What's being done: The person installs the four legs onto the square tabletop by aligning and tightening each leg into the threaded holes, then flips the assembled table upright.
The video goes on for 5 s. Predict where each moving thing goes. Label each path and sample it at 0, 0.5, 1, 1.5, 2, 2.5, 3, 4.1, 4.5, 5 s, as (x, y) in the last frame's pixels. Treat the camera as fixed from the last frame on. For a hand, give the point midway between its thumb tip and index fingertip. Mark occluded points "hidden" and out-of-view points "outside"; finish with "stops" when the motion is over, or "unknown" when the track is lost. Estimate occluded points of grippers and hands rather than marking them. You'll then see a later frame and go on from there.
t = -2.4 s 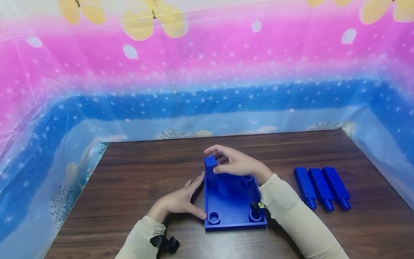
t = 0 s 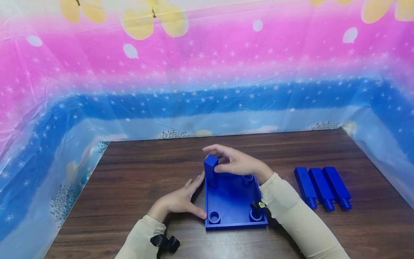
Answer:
right hand: (205, 158) (204, 158) (204, 158) (203, 159) (206, 156) (206, 158) (206, 158) (211, 153) (230, 145) (260, 149)

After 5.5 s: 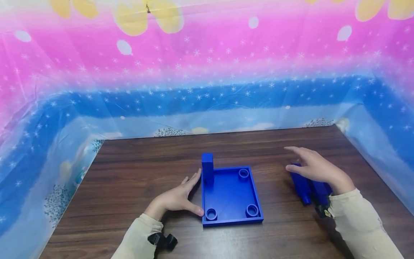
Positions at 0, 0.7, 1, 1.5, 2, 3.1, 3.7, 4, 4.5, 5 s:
blue square table leg: (301, 184) (295, 188) (288, 190) (285, 186) (279, 178) (245, 171) (219, 182) (212, 193) (207, 201) (206, 204)
right hand: (277, 157) (279, 167) (272, 171) (273, 173) (275, 164) (243, 154) (213, 167) (205, 178) (199, 189) (199, 195)

